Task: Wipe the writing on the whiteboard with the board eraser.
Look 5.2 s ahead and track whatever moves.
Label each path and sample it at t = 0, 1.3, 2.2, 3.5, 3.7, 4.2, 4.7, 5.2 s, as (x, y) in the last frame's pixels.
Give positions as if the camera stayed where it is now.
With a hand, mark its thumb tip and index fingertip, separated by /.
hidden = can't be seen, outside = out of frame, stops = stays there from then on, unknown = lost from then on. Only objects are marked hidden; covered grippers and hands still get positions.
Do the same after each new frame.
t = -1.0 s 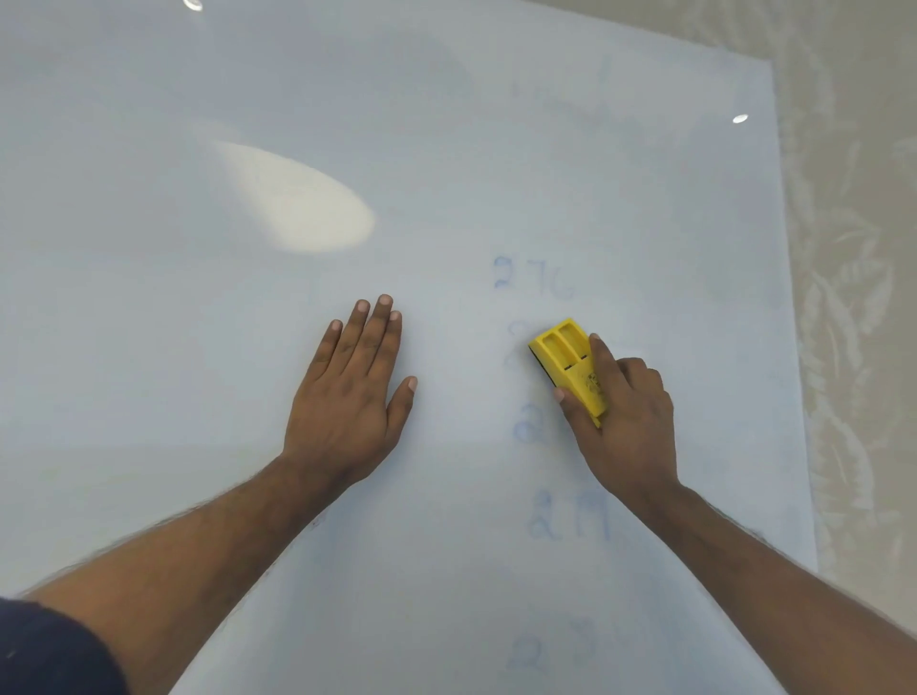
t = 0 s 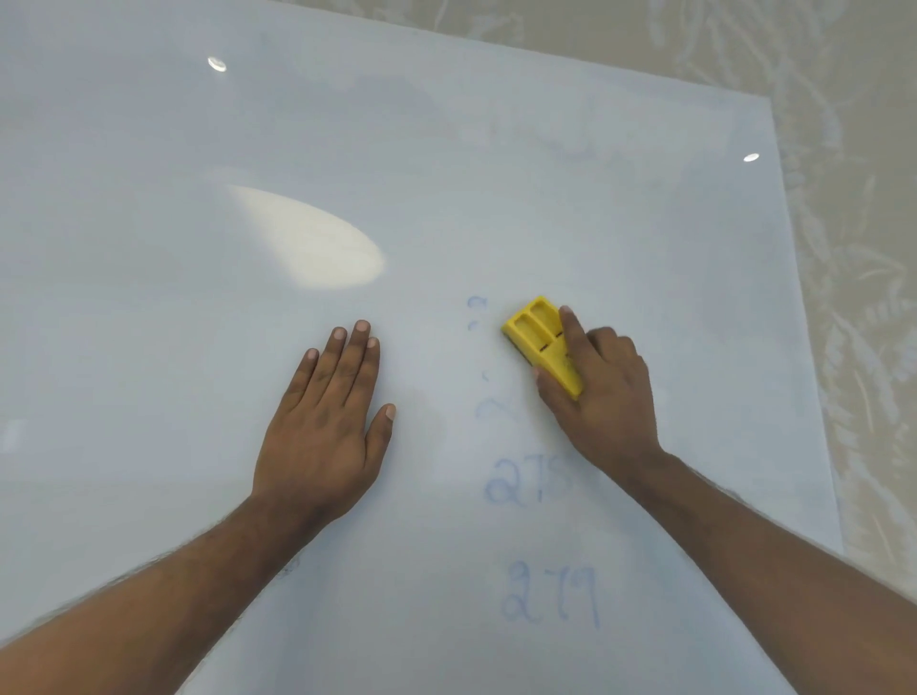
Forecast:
yellow board eraser: (553, 351) (557, 458) (536, 479) (576, 576) (516, 672) (554, 671) outside outside
left hand: (380, 403)/(362, 339) (381, 463)/(361, 396) (386, 540)/(365, 467) (388, 658)/(369, 576) (388, 676)/(370, 592) outside/(365, 640) outside/(364, 673) outside/(368, 690)
right hand: (545, 365)/(571, 309) (555, 466)/(568, 404) (534, 500)/(547, 435) (568, 599)/(575, 532) outside/(517, 635) (567, 692)/(556, 622) outside outside

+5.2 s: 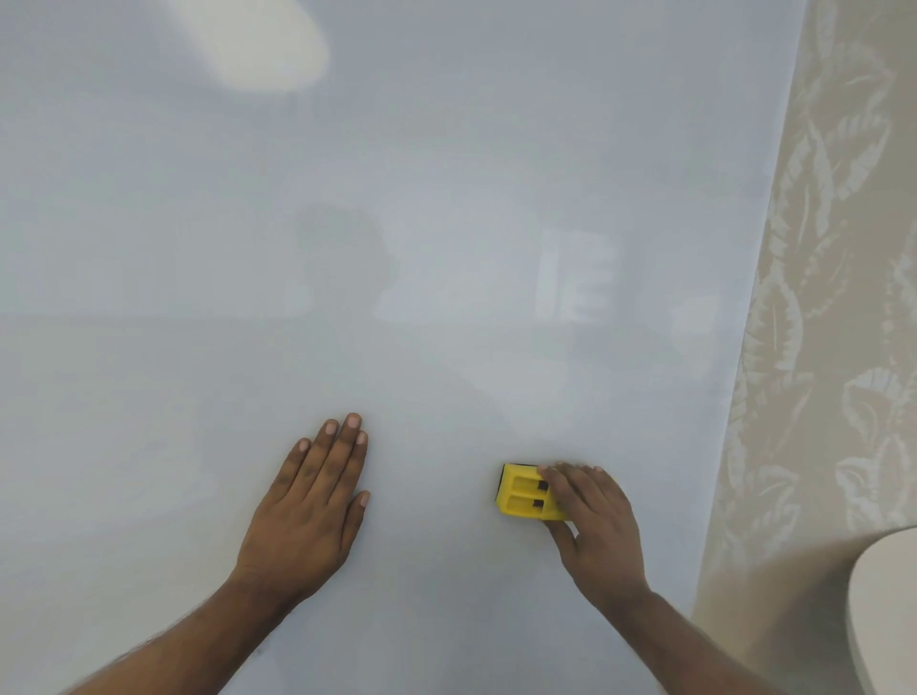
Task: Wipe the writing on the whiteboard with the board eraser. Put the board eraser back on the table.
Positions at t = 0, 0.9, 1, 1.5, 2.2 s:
yellow board eraser: (545, 494) (517, 529) (560, 532) (873, 661) outside
left hand: (358, 487)/(353, 426) (484, 562)/(494, 500) (515, 571)/(528, 503) (814, 645)/(835, 574) outside
right hand: (550, 513)/(546, 470) (538, 560)/(541, 494) (584, 563)/(587, 498) outside outside

